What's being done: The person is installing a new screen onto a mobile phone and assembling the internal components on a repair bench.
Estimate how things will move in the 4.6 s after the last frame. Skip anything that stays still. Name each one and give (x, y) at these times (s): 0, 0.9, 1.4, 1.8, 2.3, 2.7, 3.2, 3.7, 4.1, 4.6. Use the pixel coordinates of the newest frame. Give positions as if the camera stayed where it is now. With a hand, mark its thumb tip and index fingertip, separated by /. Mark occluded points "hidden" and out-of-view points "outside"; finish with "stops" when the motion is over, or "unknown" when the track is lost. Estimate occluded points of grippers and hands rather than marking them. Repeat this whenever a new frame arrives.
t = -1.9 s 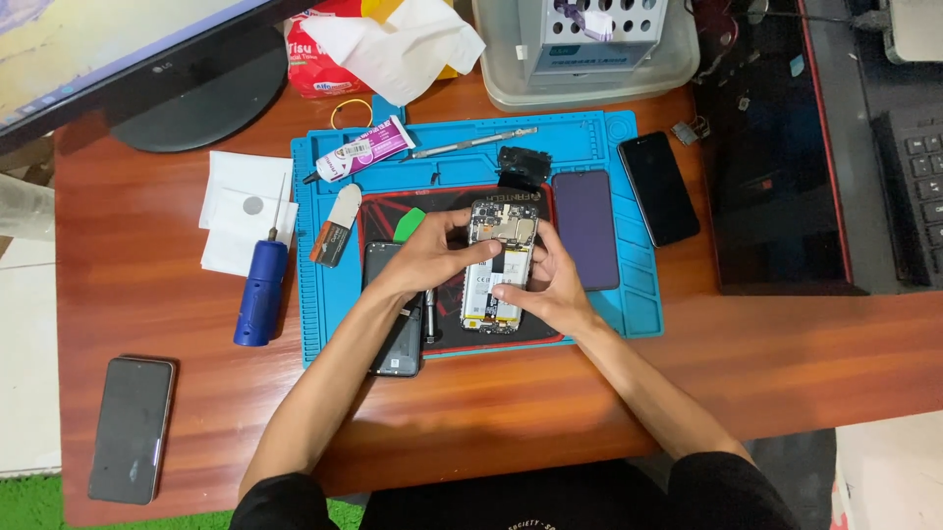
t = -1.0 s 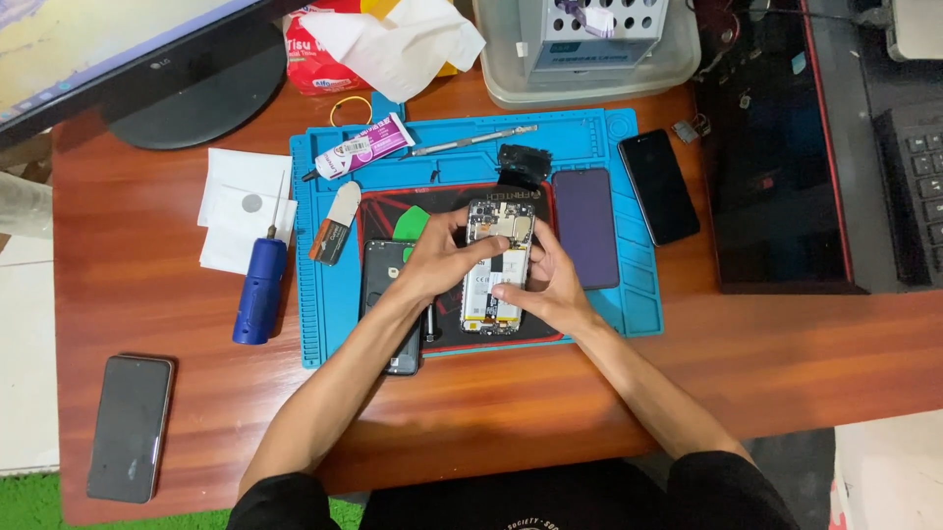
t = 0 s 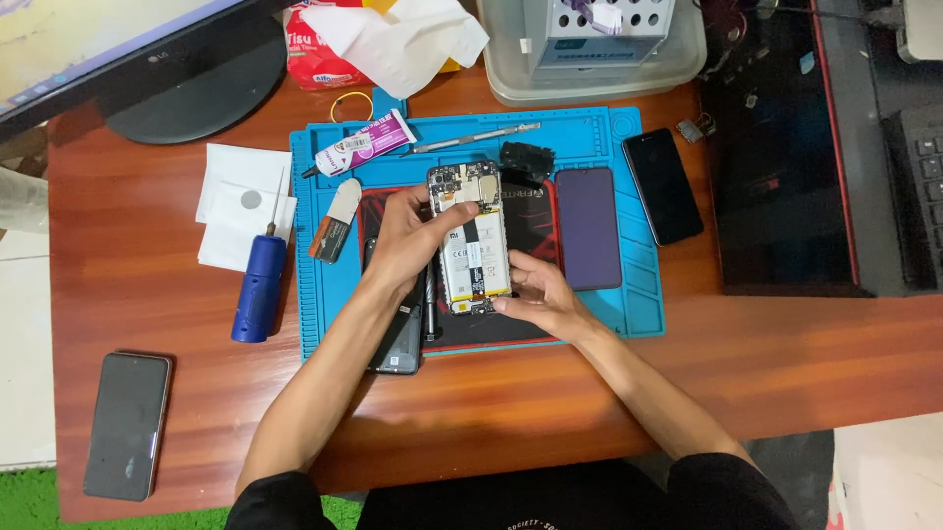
left hand: (485, 206)/(476, 207) (484, 206)/(476, 203) (480, 202)/(474, 196) (479, 206)/(473, 187) (479, 203)/(472, 189) (486, 220)/(476, 196) stops
right hand: (492, 308)/(481, 259) (491, 300)/(480, 256) (492, 293)/(483, 252) (492, 288)/(483, 248) (493, 290)/(488, 251) (488, 292)/(484, 257) stops

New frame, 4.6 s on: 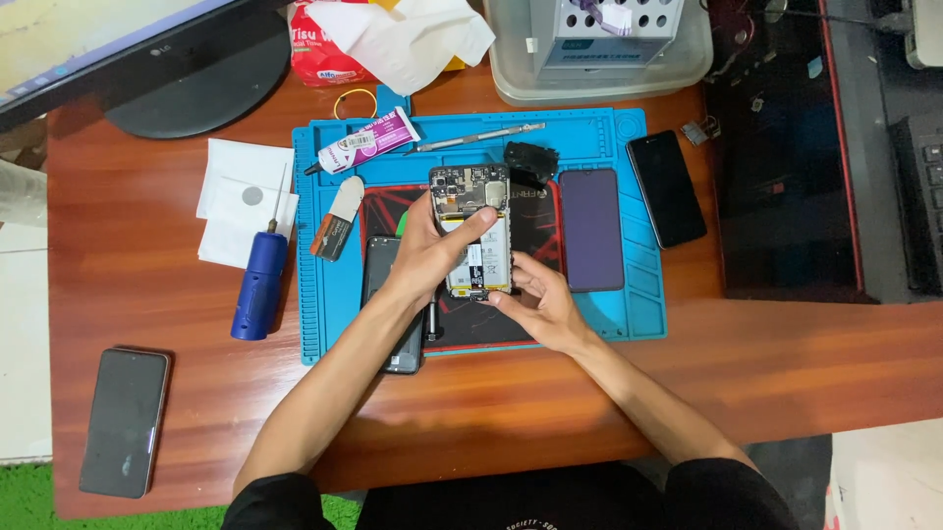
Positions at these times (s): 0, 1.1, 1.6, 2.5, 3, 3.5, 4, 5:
opened phone with exposed battery: (474, 236) (473, 235) (475, 237) (473, 239) (476, 237) (474, 241) (491, 225) (460, 199)
left hand: (492, 214)/(484, 196) (495, 219)/(484, 198) (490, 218)/(484, 199) (490, 217)/(482, 192) (493, 218)/(485, 195) (489, 215)/(482, 198) (494, 211)/(485, 197) (456, 195)/(437, 208)
right hand: (489, 297)/(488, 257) (490, 290)/(484, 259) (487, 293)/(483, 258) (491, 293)/(487, 260) (493, 291)/(487, 262) (488, 297)/(487, 262) (498, 280)/(496, 244) (541, 245)/(516, 267)

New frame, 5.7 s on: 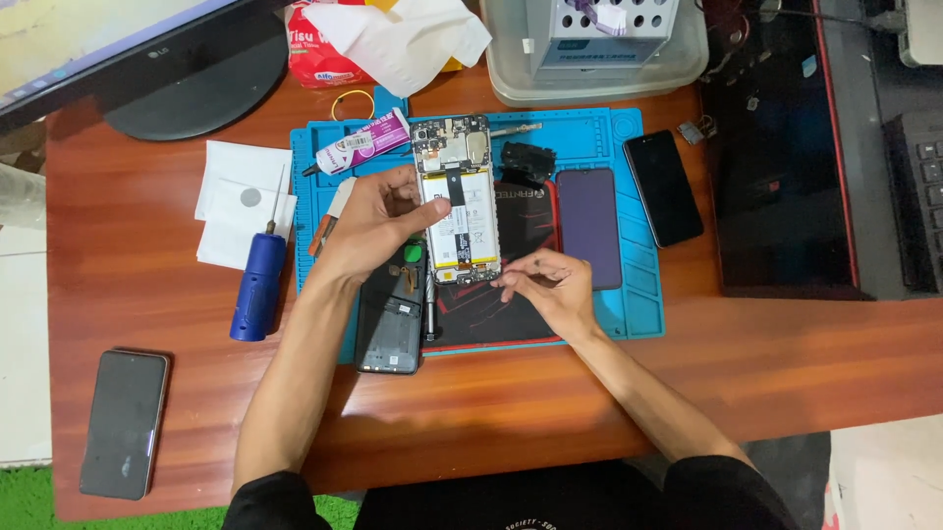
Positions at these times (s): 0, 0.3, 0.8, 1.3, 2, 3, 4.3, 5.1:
opened phone with exposed battery: (457, 202) (455, 200) (441, 191) (440, 190) (441, 191) (442, 195) (479, 242) (495, 251)
left hand: (460, 199)/(444, 206) (456, 195)/(438, 205) (443, 182)/(437, 189) (440, 181)/(440, 179) (443, 182)/(436, 188) (444, 187)/(438, 189) (474, 241)/(470, 230) (426, 169)/(429, 197)
right hand: (500, 276)/(502, 272) (559, 240)/(504, 253) (521, 259)/(509, 261) (517, 258)/(496, 257) (523, 254)/(512, 213) (527, 248)/(516, 249) (515, 265)/(519, 232) (497, 284)/(511, 238)

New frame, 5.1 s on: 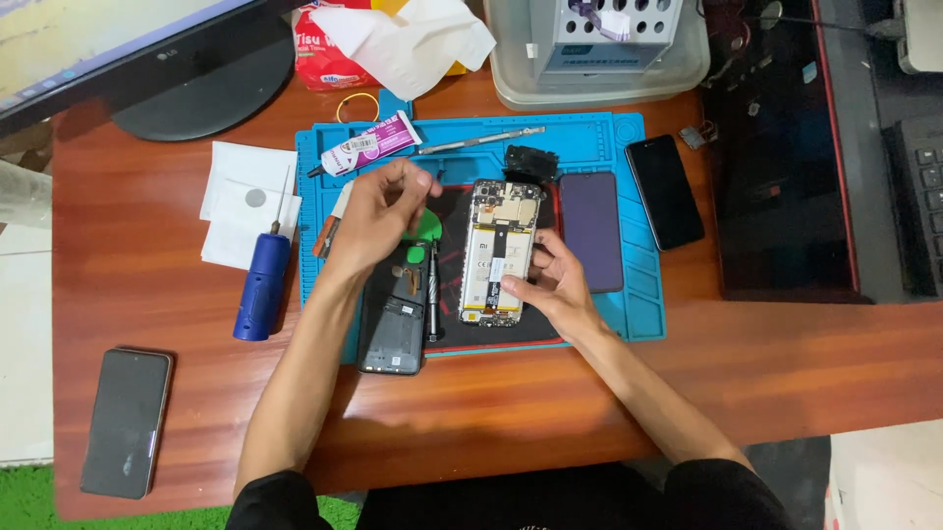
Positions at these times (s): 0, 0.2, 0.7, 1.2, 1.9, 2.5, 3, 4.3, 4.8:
opened phone with exposed battery: (498, 253) (491, 259) (483, 266) stops
black motherboard cover plate: (530, 165) (530, 165) (530, 165) (530, 165) (530, 165) (530, 165) (530, 165) (484, 223) (483, 221)
left hand: (431, 171)/(434, 199) (435, 185)/(436, 192) (468, 243)/(465, 207) (468, 241)/(458, 204) (470, 240)/(463, 204) (473, 243)/(467, 205) (455, 191)/(448, 219) (455, 220)/(460, 198) (455, 208)/(458, 193)
right hand: (500, 286)/(514, 241) (495, 290)/(508, 246) (496, 289)/(509, 242) (505, 275)/(518, 225) (505, 278)/(512, 235) (503, 278)/(500, 249) (540, 192)/(546, 148) (503, 231)/(484, 199) (500, 224)/(488, 198)

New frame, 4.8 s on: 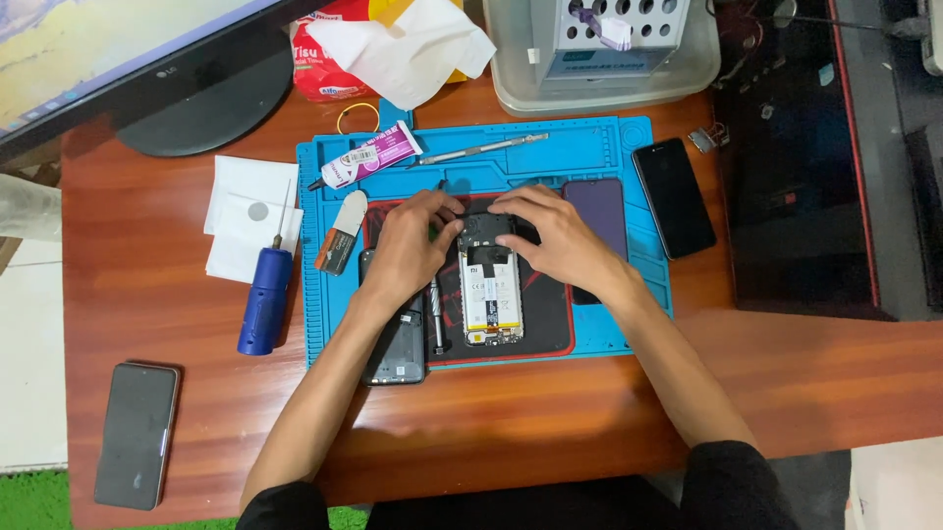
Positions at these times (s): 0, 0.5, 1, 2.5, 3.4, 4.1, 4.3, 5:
black and silver precision screwdriver: (436, 308) (436, 308) (436, 308) (436, 323) (428, 265) (456, 243) stops
left hand: (456, 221)/(459, 205) (453, 226)/(460, 214) (456, 240)/(458, 213) (447, 302)/(425, 292) (425, 274)/(414, 279) (444, 242)/(457, 224) (441, 241)/(456, 217) (436, 245)/(453, 224)
right hand: (502, 236)/(490, 210) (501, 250)/(494, 219) (508, 245)/(502, 214) (511, 259)/(507, 236) (489, 268)/(493, 254) (504, 254)/(499, 245) stops

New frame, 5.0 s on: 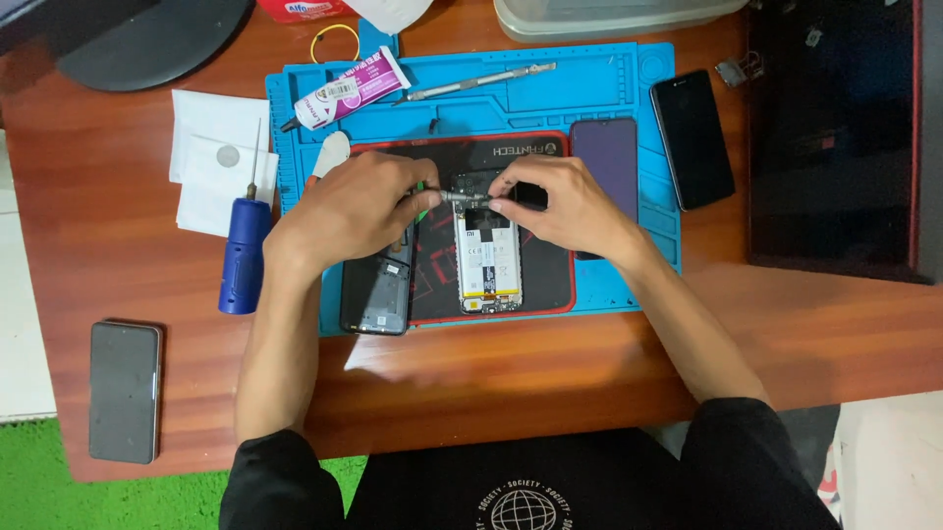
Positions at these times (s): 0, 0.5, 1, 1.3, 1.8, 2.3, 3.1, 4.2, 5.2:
black and silver precision screwdriver: (446, 196) (440, 204) (440, 200) (440, 200) (440, 196) (441, 194) (440, 198) (417, 186) (425, 194)
left hand: (426, 196)/(445, 172) (413, 210)/(436, 175) (418, 201)/(439, 173) (419, 198)/(439, 173) (418, 199)/(440, 169) (422, 194)/(441, 171) (420, 196)/(439, 178) (418, 185)/(417, 182) (452, 206)/(405, 176)
right hand: (499, 200)/(495, 198) (500, 200)/(495, 205) (501, 201)/(493, 202) (501, 202)/(493, 202) (500, 198)/(494, 196) (497, 201)/(493, 197) (501, 201)/(496, 203) (490, 233)/(480, 224) (493, 237)/(474, 222)

